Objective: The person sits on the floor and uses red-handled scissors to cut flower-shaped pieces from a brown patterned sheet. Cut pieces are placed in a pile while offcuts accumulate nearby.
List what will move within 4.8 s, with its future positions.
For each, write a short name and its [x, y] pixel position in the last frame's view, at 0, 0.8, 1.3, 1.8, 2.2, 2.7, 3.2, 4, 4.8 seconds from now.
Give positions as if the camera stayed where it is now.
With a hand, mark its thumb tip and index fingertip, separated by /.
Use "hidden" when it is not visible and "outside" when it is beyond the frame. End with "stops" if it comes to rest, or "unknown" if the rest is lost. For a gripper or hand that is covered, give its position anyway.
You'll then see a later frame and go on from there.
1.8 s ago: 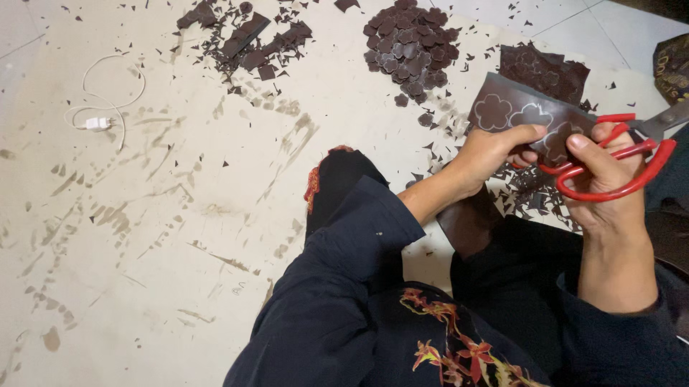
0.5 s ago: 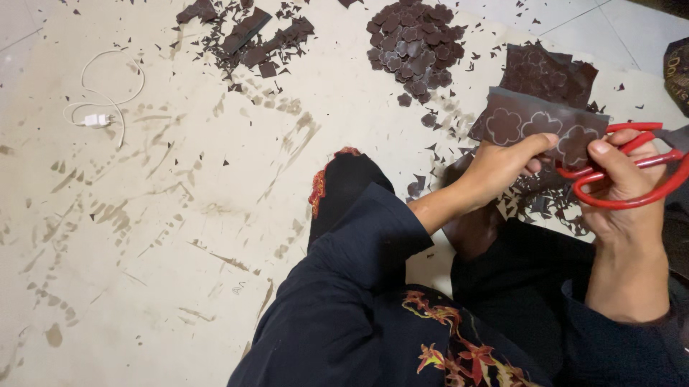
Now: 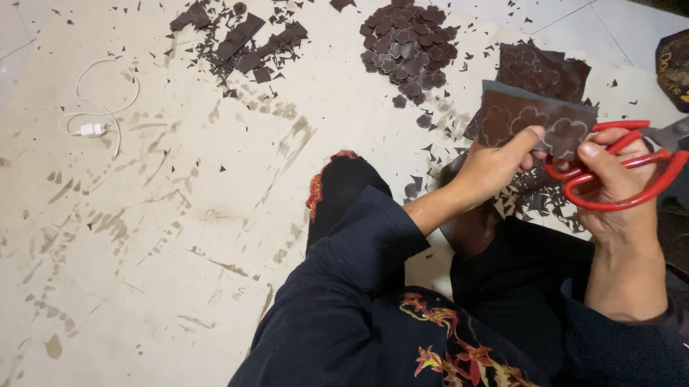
large red-handled scissors: [653, 143] [575, 161] [496, 182] [504, 181] [516, 175] [516, 173] [518, 172] [505, 180] [504, 177]
brown sheet with flower outlines: [535, 123] [479, 105] [461, 98] [497, 100] [507, 107] [512, 105] [513, 106] [491, 109] [489, 112]
left hand: [539, 130]/[546, 143] [487, 111]/[496, 128] [469, 100]/[484, 72] [499, 108]/[513, 117] [509, 113]/[520, 134] [511, 114]/[518, 123] [519, 115]/[519, 139] [503, 125]/[507, 108] [502, 122]/[504, 81]
right hand: [584, 150]/[596, 150] [541, 173]/[525, 171] [488, 195]/[464, 200] [496, 199]/[470, 196] [517, 190]/[480, 197] [511, 187]/[481, 196] [514, 185]/[481, 195] [497, 198]/[470, 200] [510, 197]/[473, 203]

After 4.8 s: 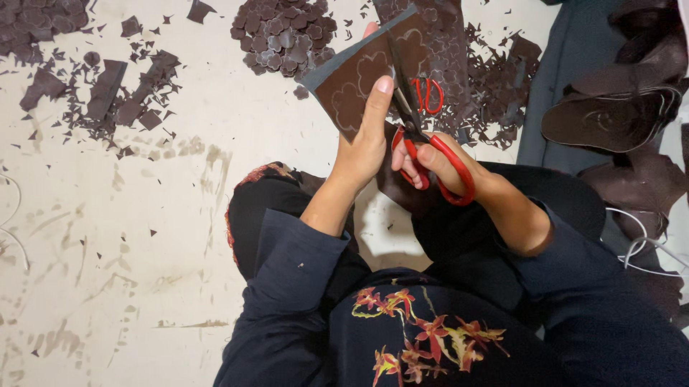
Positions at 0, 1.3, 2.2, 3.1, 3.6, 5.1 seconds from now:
large red-handled scissors: [413, 131] [415, 131] [413, 133] [412, 131] [411, 128] [434, 99]
brown sheet with flower outlines: [368, 75] [371, 75] [371, 75] [369, 77] [369, 76] [408, 46]
left hand: [382, 80]/[370, 39] [380, 85]/[412, 85] [379, 86]/[408, 77] [376, 90]/[400, 80] [382, 85]/[410, 80] [402, 52]/[417, 68]
right hand: [424, 149]/[399, 166] [441, 154]/[406, 169] [433, 153]/[413, 175] [437, 137]/[414, 177] [437, 138]/[397, 174] [446, 100]/[417, 142]

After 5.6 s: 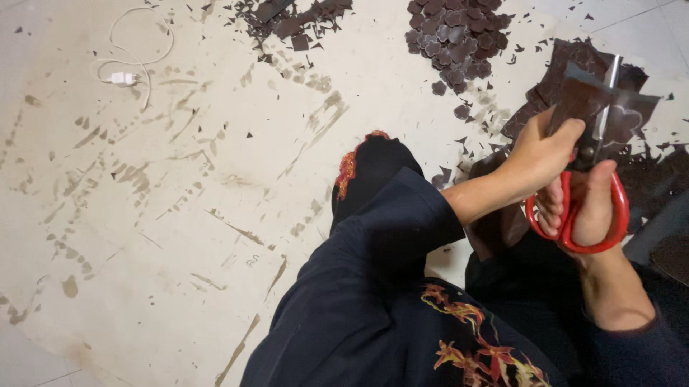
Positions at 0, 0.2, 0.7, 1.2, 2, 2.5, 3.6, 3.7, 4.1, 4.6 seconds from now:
large red-handled scissors: [586, 161] [574, 158] [688, 162] [657, 165] [567, 169] [554, 172] [562, 176] [563, 177] [558, 175] [553, 174]
brown sheet with flower outlines: [592, 105] [576, 101] [542, 100] [528, 123] [478, 92] [483, 95] [476, 83] stops
small brown flower cutout: hidden hidden [580, 126] [562, 161] [551, 109] [552, 114] [542, 117] [544, 119] [540, 115] [535, 117]
left hand: [588, 108]/[596, 123] [564, 115]/[573, 122] [551, 106]/[560, 102] [541, 142]/[552, 138] [544, 114]/[530, 94] [551, 124]/[531, 100] [548, 117]/[535, 96] [550, 120]/[529, 95] [545, 116]/[519, 97] [543, 119]/[521, 93]
right hand: [616, 175]/[561, 206] [597, 167]/[547, 194] [629, 167]/[616, 174] [591, 171]/[602, 171] [561, 184]/[530, 177] [556, 189]/[514, 182] [578, 210]/[531, 207] [581, 212]/[529, 204] [575, 210]/[533, 211] [569, 212]/[522, 206]

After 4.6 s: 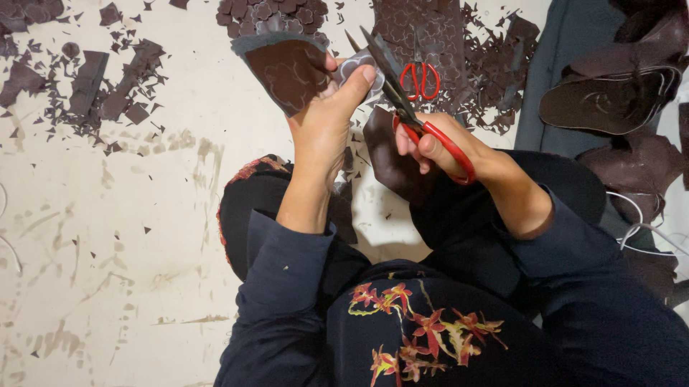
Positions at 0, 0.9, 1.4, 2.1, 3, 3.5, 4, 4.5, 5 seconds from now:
brown sheet with flower outlines: [285, 71] [279, 73] [284, 70] [269, 71] [277, 70] [289, 75] [285, 74] [303, 61] [293, 65]
small brown flower cutout: [358, 73] [353, 69] [361, 75] [344, 59] [351, 60] [363, 63] [359, 60] [369, 80] [370, 63]
left hand: [364, 73]/[334, 59] [358, 69]/[324, 54] [368, 73]/[332, 52] [352, 64]/[318, 50] [359, 67]/[324, 50] [368, 70]/[341, 54] [362, 71]/[334, 49] [377, 84]/[350, 56] [373, 75]/[343, 49]
right hand: [431, 143]/[408, 152] [431, 133]/[423, 157] [442, 133]/[417, 154] [435, 134]/[426, 154] [430, 136]/[422, 157] [441, 132]/[408, 159] [445, 127]/[417, 156] [438, 145]/[404, 142] [442, 137]/[393, 145]

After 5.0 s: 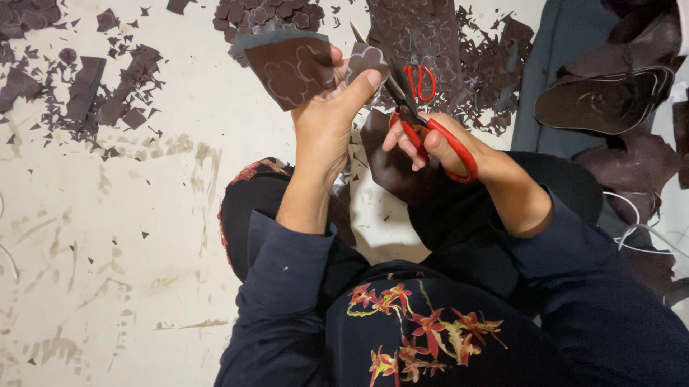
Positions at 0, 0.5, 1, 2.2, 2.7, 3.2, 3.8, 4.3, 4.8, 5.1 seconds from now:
large red-handled scissors: [407, 111] [410, 111] [414, 113] [451, 79] [412, 101] [410, 105] [407, 109] stops
brown sheet with flower outlines: [291, 69] [293, 67] [294, 72] [333, 75] [295, 74] [290, 77] [296, 80] [297, 83] [300, 83] [303, 81]
small brown flower cutout: [367, 67] [369, 70] [371, 71] [403, 94] [372, 72] [370, 71] [372, 76] [370, 76] stops
left hand: [370, 78]/[340, 53] [371, 82]/[340, 57] [373, 82]/[343, 58] [399, 95]/[377, 69] [367, 72]/[342, 55] [365, 74]/[342, 56] [369, 79]/[350, 62] stops
right hand: [438, 138]/[391, 147] [438, 143]/[391, 144] [448, 140]/[412, 153] [414, 114]/[418, 110] [417, 141]/[392, 127] [440, 140]/[403, 143] [447, 143]/[397, 147] [444, 144]/[381, 146] [446, 144]/[403, 153] [446, 144]/[382, 146]

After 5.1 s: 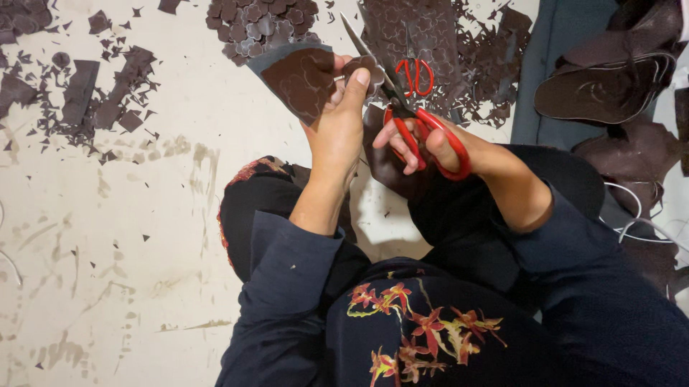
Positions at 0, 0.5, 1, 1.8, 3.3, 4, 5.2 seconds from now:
large red-handled scissors: [399, 106] [404, 105] [406, 106] [402, 101] [412, 107] [410, 111] [429, 101]
left hand: [360, 75]/[341, 60] [367, 74]/[336, 52] [367, 77]/[330, 51] [361, 75]/[335, 54] [366, 76]/[338, 52] [363, 75]/[335, 54] [328, 67]/[361, 65]
right hand: [444, 140]/[380, 143] [447, 141]/[390, 141] [450, 142]/[417, 149] [430, 138]/[391, 134] [449, 151]/[401, 144] [441, 151]/[425, 152] [431, 127]/[440, 125]

